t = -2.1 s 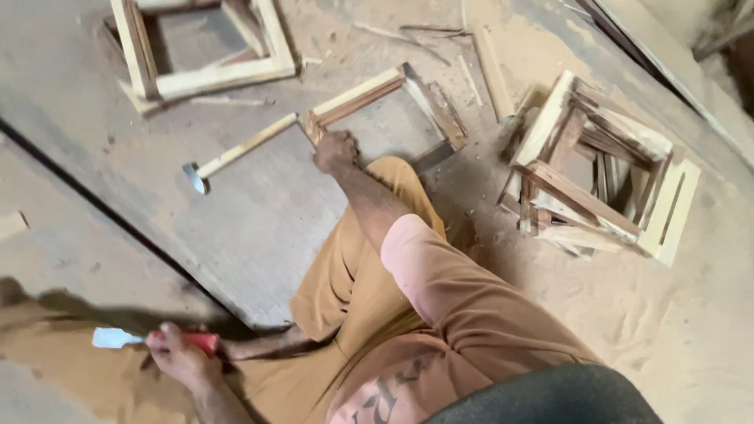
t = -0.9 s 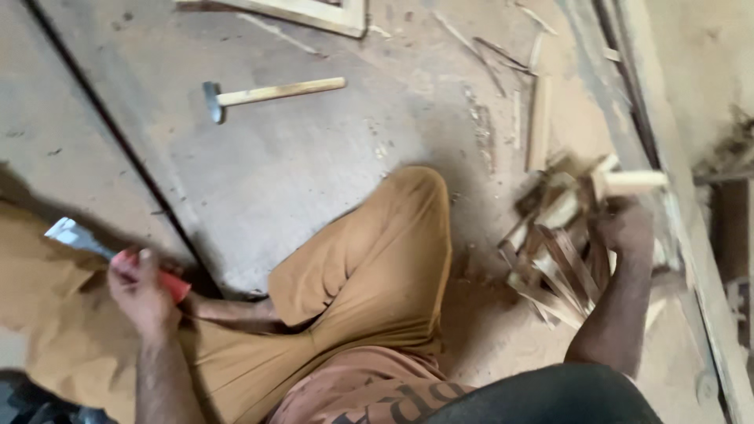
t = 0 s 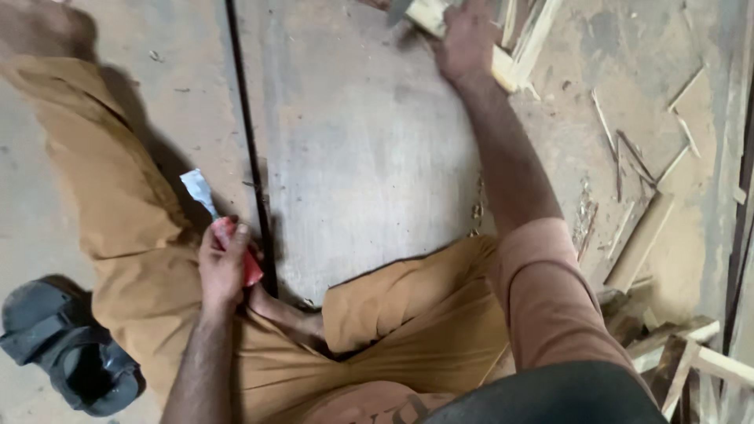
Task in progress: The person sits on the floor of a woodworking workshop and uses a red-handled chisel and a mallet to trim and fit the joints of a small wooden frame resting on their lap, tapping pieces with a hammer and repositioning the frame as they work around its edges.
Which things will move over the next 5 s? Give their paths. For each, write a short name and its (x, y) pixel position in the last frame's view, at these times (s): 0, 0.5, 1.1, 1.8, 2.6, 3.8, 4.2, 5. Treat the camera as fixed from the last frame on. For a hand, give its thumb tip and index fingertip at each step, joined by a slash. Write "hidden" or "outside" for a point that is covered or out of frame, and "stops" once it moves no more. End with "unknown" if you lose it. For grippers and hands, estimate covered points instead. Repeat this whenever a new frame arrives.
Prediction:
red-handled chisel: (222, 226) (244, 203) (228, 198) (266, 238) (303, 209) (351, 211) (361, 218) (365, 220)
wooden-handled hammer: (448, 35) (443, 139) (398, 229) (479, 241) (446, 273) (467, 323) (493, 329) (417, 273)
small pale wooden frame: (489, 33) (433, 72) (393, 172) (384, 229) stops
left hand: (243, 228)/(239, 223) (265, 199)/(252, 197) (251, 200)/(242, 190) (292, 243)/(271, 218) (326, 210)/(321, 219) (374, 219)/(362, 211) (378, 229)/(368, 216) (379, 231)/(374, 217)
right hand: (429, 43)/(445, 23) (447, 124)/(444, 112) (388, 223)/(390, 204) (443, 191)/(449, 189) (436, 281)/(434, 263) (481, 339)/(479, 306) (500, 324)/(492, 295) (471, 295)/(472, 271)

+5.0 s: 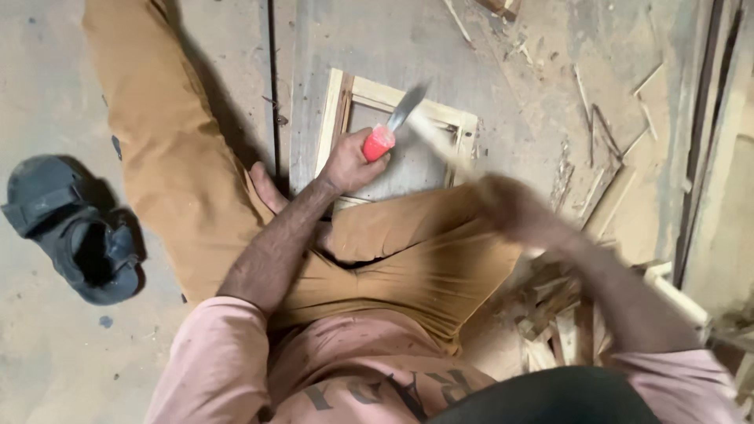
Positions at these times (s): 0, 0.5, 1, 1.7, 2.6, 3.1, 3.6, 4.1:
red-handled chisel: (376, 145) (373, 142) (374, 145) (334, 139) (385, 148) (379, 145) stops
wooden-handled hammer: (442, 144) (443, 166) (438, 169) (504, 155) (598, 181) (681, 214) (685, 190) hidden
left hand: (388, 157)/(384, 143) (385, 152)/(379, 142) (384, 157)/(377, 143) (360, 148)/(348, 142) (394, 161)/(392, 153) (387, 160)/(384, 149) (384, 156)/(379, 147) (383, 162)/(379, 153)
right hand: (471, 209)/(473, 189) (465, 224)/(465, 208) (461, 229)/(462, 219) (487, 203)/(490, 203) (580, 181)/(578, 176) (641, 189)/(649, 159) (641, 157)/(639, 132) (640, 150)/(644, 119)

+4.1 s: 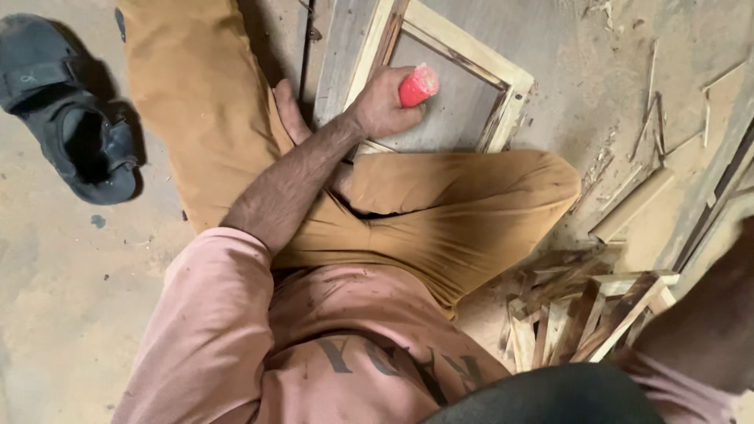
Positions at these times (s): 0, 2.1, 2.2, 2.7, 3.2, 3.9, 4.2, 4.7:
red-handled chisel: (413, 88) (410, 99) (412, 99) (403, 99) (311, 42) outside outside outside
wooden-handled hammer: hidden hidden hidden (497, 155) (528, 146) (611, 67) (565, 64) outside
left hand: (419, 109)/(416, 98) (417, 114)/(414, 105) (417, 116)/(416, 106) (406, 116)/(406, 105) (329, 20)/(324, 28) outside outside (458, 5)/outside

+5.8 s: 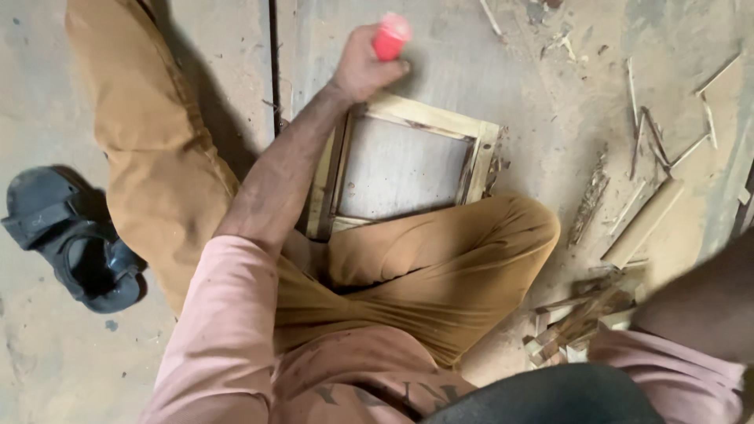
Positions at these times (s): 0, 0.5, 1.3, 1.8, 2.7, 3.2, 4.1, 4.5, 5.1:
red-handled chisel: (388, 42) (289, 46) (390, 78) (350, 32) (358, 132) (285, 80) (397, 83) (392, 76) (388, 34)
wooden-handled hammer: hidden (529, 98) (543, 98) (554, 98) (506, 111) (496, 110) (481, 110) (475, 110) (588, 73)
left hand: (398, 60)/(388, 55) (316, 27)/(310, 40) (402, 94)/(399, 85) (373, 31)/(365, 36) (376, 115)/(373, 119) (307, 77)/(304, 71) (404, 101)/(401, 89) (403, 93)/(401, 82) (399, 53)/(394, 52)
right hand: (715, 136)/(690, 150) (504, 144)/(501, 150) (733, 171)/(717, 177) (510, 163)/(509, 172) (493, 160)/(486, 162) (484, 155)/(477, 160) (635, 183)/(633, 178) (502, 184)/(503, 185) (531, 149)/(530, 151)

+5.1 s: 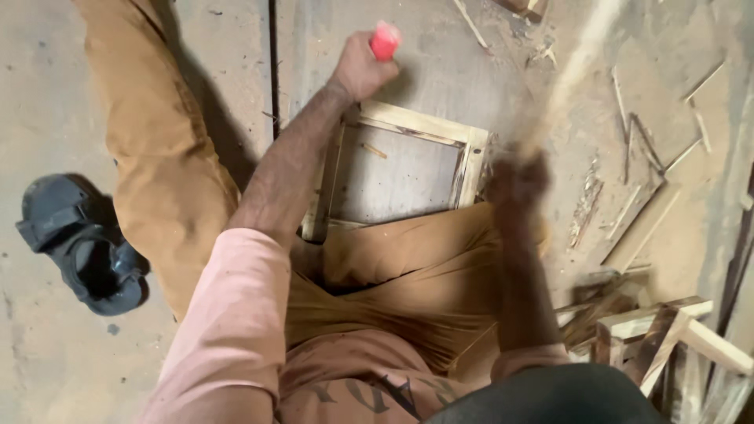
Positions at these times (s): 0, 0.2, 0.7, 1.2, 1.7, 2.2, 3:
red-handled chisel: (381, 49) (358, 46) (295, 82) (328, 124) (316, 111) (280, 138) (213, 190)
wooden-handled hammer: (568, 77) (518, 85) (443, 104) (406, 109) (404, 112) (405, 113) (740, 107)
left hand: (391, 66)/(387, 66) (374, 40)/(370, 49) (325, 79)/(315, 78) (333, 137)/(325, 99) (322, 115)/(311, 104) unknown
right hand: (519, 151)/(518, 153) (483, 148)/(482, 154) (443, 155)/(449, 152) (410, 155)/(422, 144) (410, 153)/(427, 141) (410, 156)/(415, 138) (690, 133)/(713, 119)

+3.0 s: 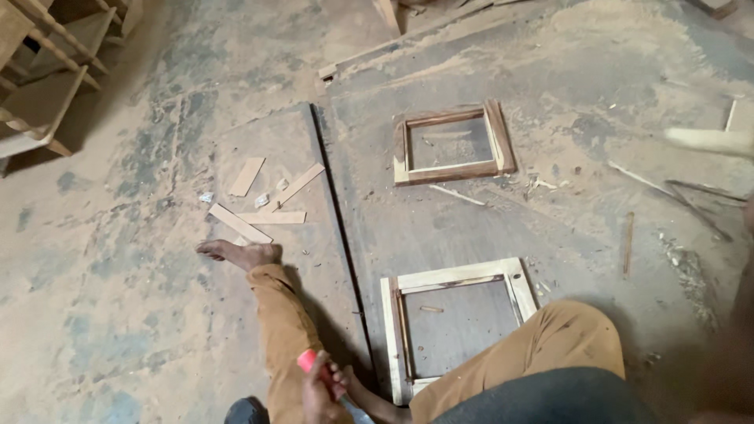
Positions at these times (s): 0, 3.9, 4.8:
red-handled chisel: (333, 386) (390, 284) (391, 301)
wooden-handled hammer: (710, 141) (508, 267) (613, 365)
left hand: (323, 348)/(332, 360) (412, 279)/(401, 281) (412, 302)/(397, 304)
right hand: (693, 178)/(699, 159) (501, 270)/(495, 263) (579, 335)/(576, 329)

